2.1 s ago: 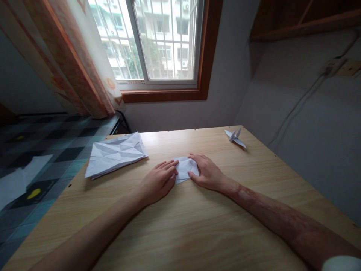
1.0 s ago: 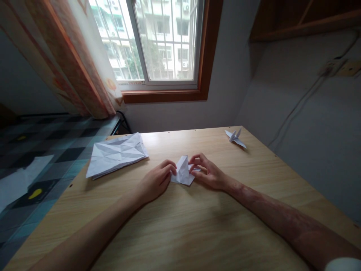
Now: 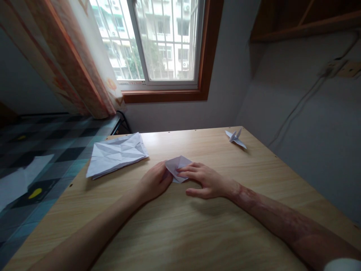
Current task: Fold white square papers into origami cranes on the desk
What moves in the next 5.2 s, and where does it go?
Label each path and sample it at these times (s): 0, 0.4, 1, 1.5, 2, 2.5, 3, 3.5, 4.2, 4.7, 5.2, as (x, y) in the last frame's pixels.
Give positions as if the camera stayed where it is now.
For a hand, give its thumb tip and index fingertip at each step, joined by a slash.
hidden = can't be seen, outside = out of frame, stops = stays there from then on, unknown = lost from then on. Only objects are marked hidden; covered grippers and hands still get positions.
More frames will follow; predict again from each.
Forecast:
white folded origami paper: (179, 169) (178, 170) (181, 173) (175, 180) (175, 179) (172, 178) (172, 180) (174, 183) (176, 182) (181, 173) (182, 176)
left hand: (174, 174)/(178, 172) (177, 176)/(177, 169) (175, 175)/(177, 170) (176, 172)/(172, 172) (175, 171)/(172, 172) (173, 168)/(172, 171) (170, 165)/(173, 167) (175, 170)/(171, 174) (170, 168)/(167, 171) (174, 173)/(176, 175) (177, 179)/(177, 182)
right hand: (187, 194)/(176, 178) (188, 194)/(178, 179) (193, 170)/(191, 161) (190, 184)/(181, 171) (187, 185)/(182, 167) (188, 191)/(177, 169) (187, 201)/(173, 183) (187, 199)/(176, 189) (186, 202)/(179, 191) (189, 177)/(186, 179) (186, 178)/(189, 178)

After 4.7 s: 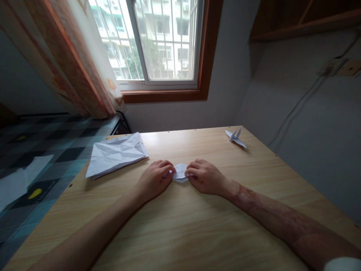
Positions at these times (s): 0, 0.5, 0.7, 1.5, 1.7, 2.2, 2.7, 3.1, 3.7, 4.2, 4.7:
left hand: (173, 173)/(176, 175) (176, 179)/(177, 182) (176, 178)/(179, 179) (179, 182)/(182, 182) (179, 181)/(181, 180) (177, 184)/(181, 182) (177, 182)/(181, 179) (176, 179)/(180, 178) (175, 178)/(180, 178) (176, 176)/(179, 175) (179, 176)/(181, 170)
right hand: (189, 177)/(186, 179) (186, 178)/(189, 178) (188, 175)/(187, 176) (188, 175)/(180, 173) (187, 180)/(180, 176) (187, 184)/(181, 179) (190, 183)/(179, 178) (190, 178)/(180, 176) (194, 179)/(179, 176) (191, 171)/(186, 169) (189, 169)/(188, 167)

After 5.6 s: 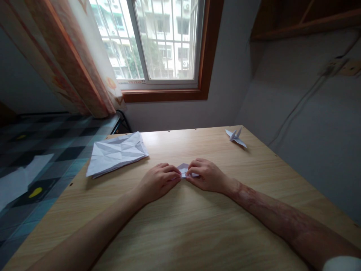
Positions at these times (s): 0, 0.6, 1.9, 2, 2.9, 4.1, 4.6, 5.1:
white folded origami paper: (184, 171) (184, 171) (183, 174) (183, 174) (182, 178) (188, 164) (184, 169) (185, 173)
left hand: (180, 179)/(181, 181) (179, 180)/(183, 180) (177, 175)/(181, 175) (176, 175)/(181, 175) (177, 179)/(181, 175) (182, 176)/(184, 166) (184, 170)/(180, 169) (186, 172)/(183, 171)
right hand: (187, 179)/(188, 179) (189, 174)/(185, 171) (187, 173)/(186, 176) (187, 172)/(187, 175) (188, 173)/(186, 173) (189, 165)/(192, 167) (186, 171)/(190, 162) (183, 174)/(184, 172)

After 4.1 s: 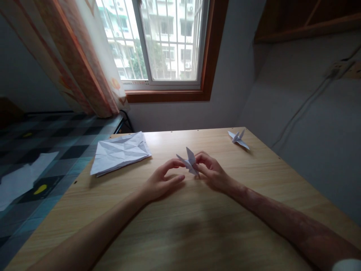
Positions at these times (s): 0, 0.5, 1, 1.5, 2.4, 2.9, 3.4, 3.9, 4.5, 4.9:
white folded origami paper: (191, 164) (187, 170) (187, 173) (187, 172) (184, 179) (186, 179) (180, 172) (180, 172) (189, 177) (185, 175)
left hand: (184, 177)/(187, 166) (187, 170)/(183, 170) (189, 173)/(185, 171) (188, 171)/(185, 171) (184, 165)/(182, 160) (187, 169)/(187, 171) (180, 161)/(178, 166) (179, 160)/(178, 166) (186, 170)/(188, 174) (186, 167)/(187, 173)
right hand: (192, 165)/(194, 167) (189, 172)/(193, 162) (186, 174)/(187, 172) (186, 175)/(187, 172) (185, 180)/(186, 171) (187, 177)/(189, 167) (189, 186)/(182, 169) (189, 187)/(182, 169) (188, 172)/(192, 171) (186, 178)/(189, 167)

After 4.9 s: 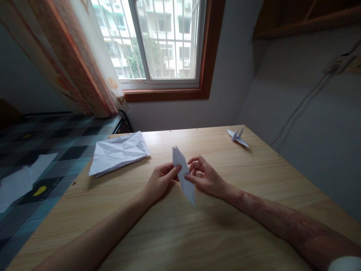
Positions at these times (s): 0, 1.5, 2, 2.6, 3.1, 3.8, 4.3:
left hand: (184, 167)/(185, 173) (185, 172)/(191, 172) (189, 176)/(186, 170) stops
right hand: (185, 177)/(188, 166) (187, 171)/(193, 165) (188, 168)/(190, 172) (185, 173)/(190, 174) (188, 179)/(187, 180) (184, 177)/(185, 184) (186, 175)/(190, 178)

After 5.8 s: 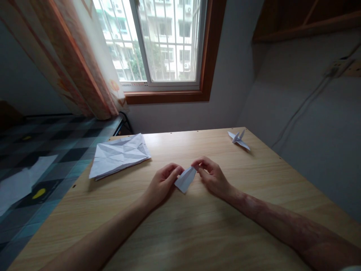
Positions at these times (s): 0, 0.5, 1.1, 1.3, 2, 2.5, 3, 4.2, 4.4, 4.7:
white folded origami paper: (185, 179) (187, 171) (185, 172) (185, 172) (185, 174) (185, 175) (189, 171) (185, 169) (187, 170) (188, 171)
left hand: (184, 169)/(184, 174) (188, 177)/(186, 176) (184, 171)/(186, 173) (186, 172)/(186, 175) (188, 176)/(186, 176) (189, 178)/(188, 176) (190, 178)/(187, 183) (186, 172)/(186, 179) (187, 176)/(188, 179) (187, 176)/(188, 182)
right hand: (194, 166)/(192, 167) (198, 163)/(198, 161) (194, 167)/(199, 164) (194, 168)/(198, 166) (193, 170)/(195, 169) (191, 170)/(193, 174) (195, 167)/(197, 164) (188, 191)/(190, 189) (188, 177)/(194, 175) (188, 177)/(196, 180)

